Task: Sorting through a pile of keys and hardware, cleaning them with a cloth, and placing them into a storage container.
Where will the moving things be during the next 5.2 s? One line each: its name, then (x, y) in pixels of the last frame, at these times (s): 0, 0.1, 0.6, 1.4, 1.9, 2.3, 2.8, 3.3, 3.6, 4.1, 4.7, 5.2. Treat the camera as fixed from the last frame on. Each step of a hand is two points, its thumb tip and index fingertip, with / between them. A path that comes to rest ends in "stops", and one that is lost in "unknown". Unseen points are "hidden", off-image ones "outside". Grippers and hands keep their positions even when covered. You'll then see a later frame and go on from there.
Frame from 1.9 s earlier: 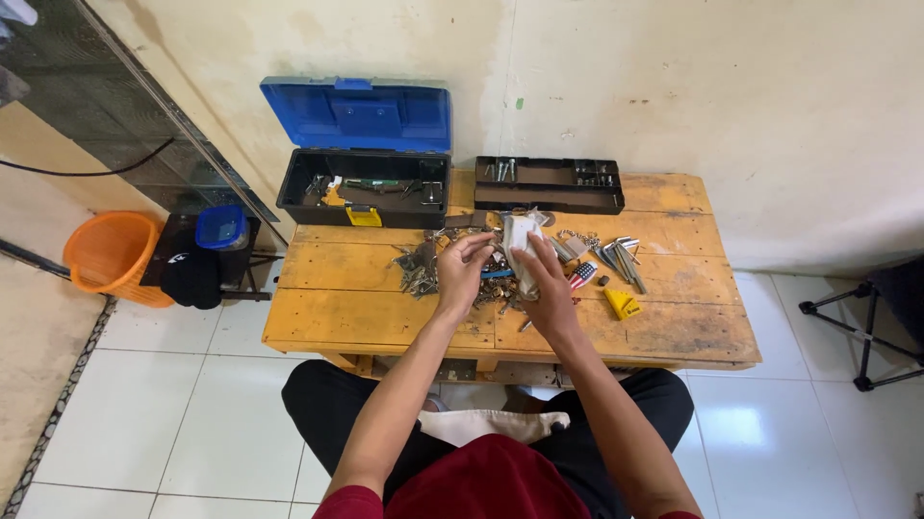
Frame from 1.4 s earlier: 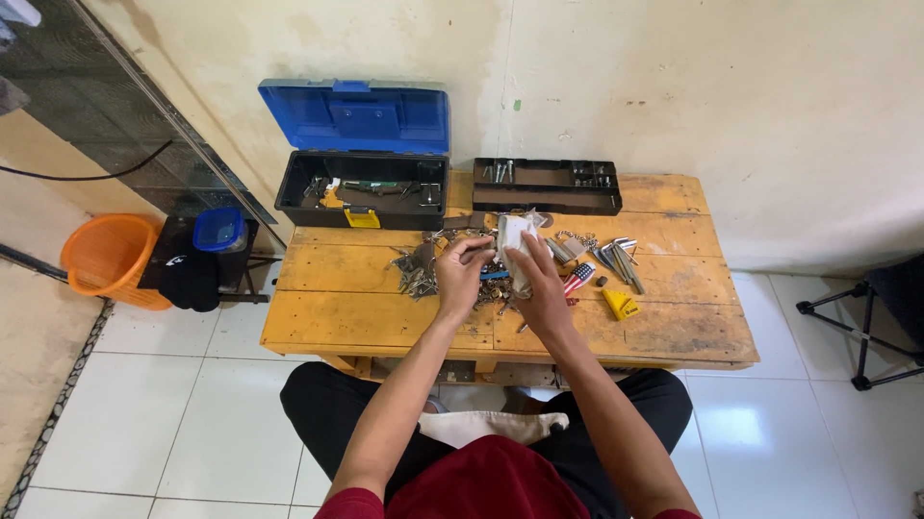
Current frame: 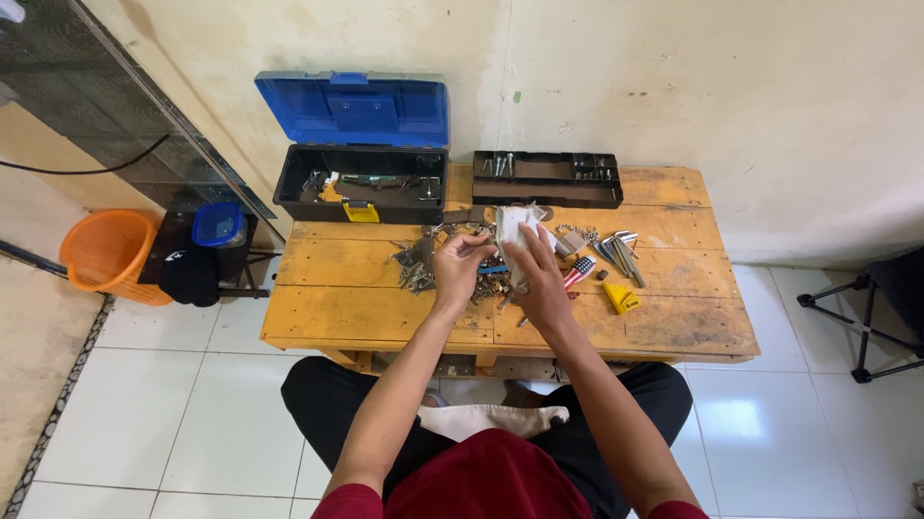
left hand: (499, 246)/(488, 237) (494, 244)/(486, 236) (493, 242)/(482, 235) (490, 239)/(481, 212) (484, 228)/(475, 222) (488, 227)/(479, 223) (487, 229)/(478, 229) (484, 229)/(476, 232) (487, 229)/(479, 232) (483, 231)/(475, 232) (481, 239)/(472, 216) (487, 239)/(477, 219)
right hand: (525, 277)/(501, 243) (527, 276)/(504, 244) (519, 281)/(503, 247) (516, 259)/(519, 233) (524, 259)/(526, 234) (505, 267)/(499, 242) (519, 268)/(507, 239) (527, 274)/(512, 238) (515, 267)/(505, 243) stops

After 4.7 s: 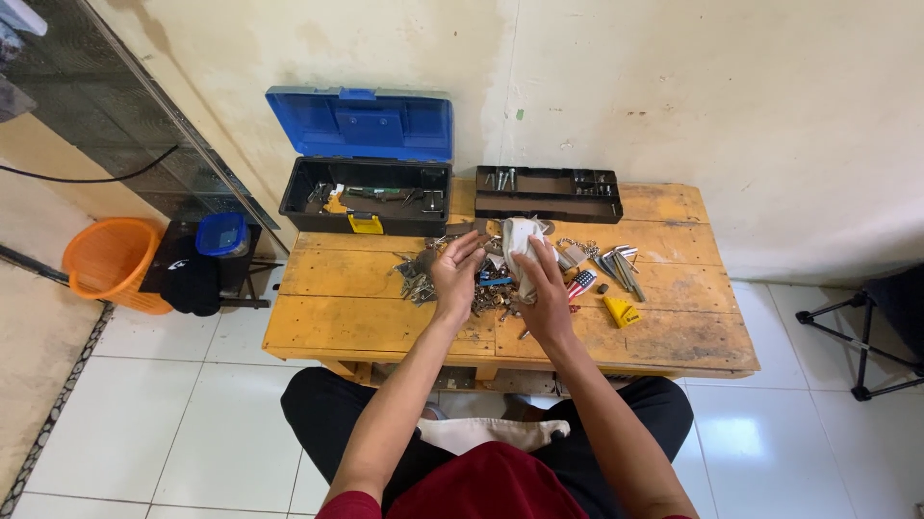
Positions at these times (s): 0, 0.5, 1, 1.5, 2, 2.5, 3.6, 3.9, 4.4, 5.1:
left hand: (485, 251)/(476, 229) (490, 252)/(481, 232) (493, 248)/(483, 230) (477, 244)/(481, 226) (489, 256)/(475, 223) (497, 261)/(491, 239) (492, 256)/(486, 242) (495, 256)/(488, 244) stops

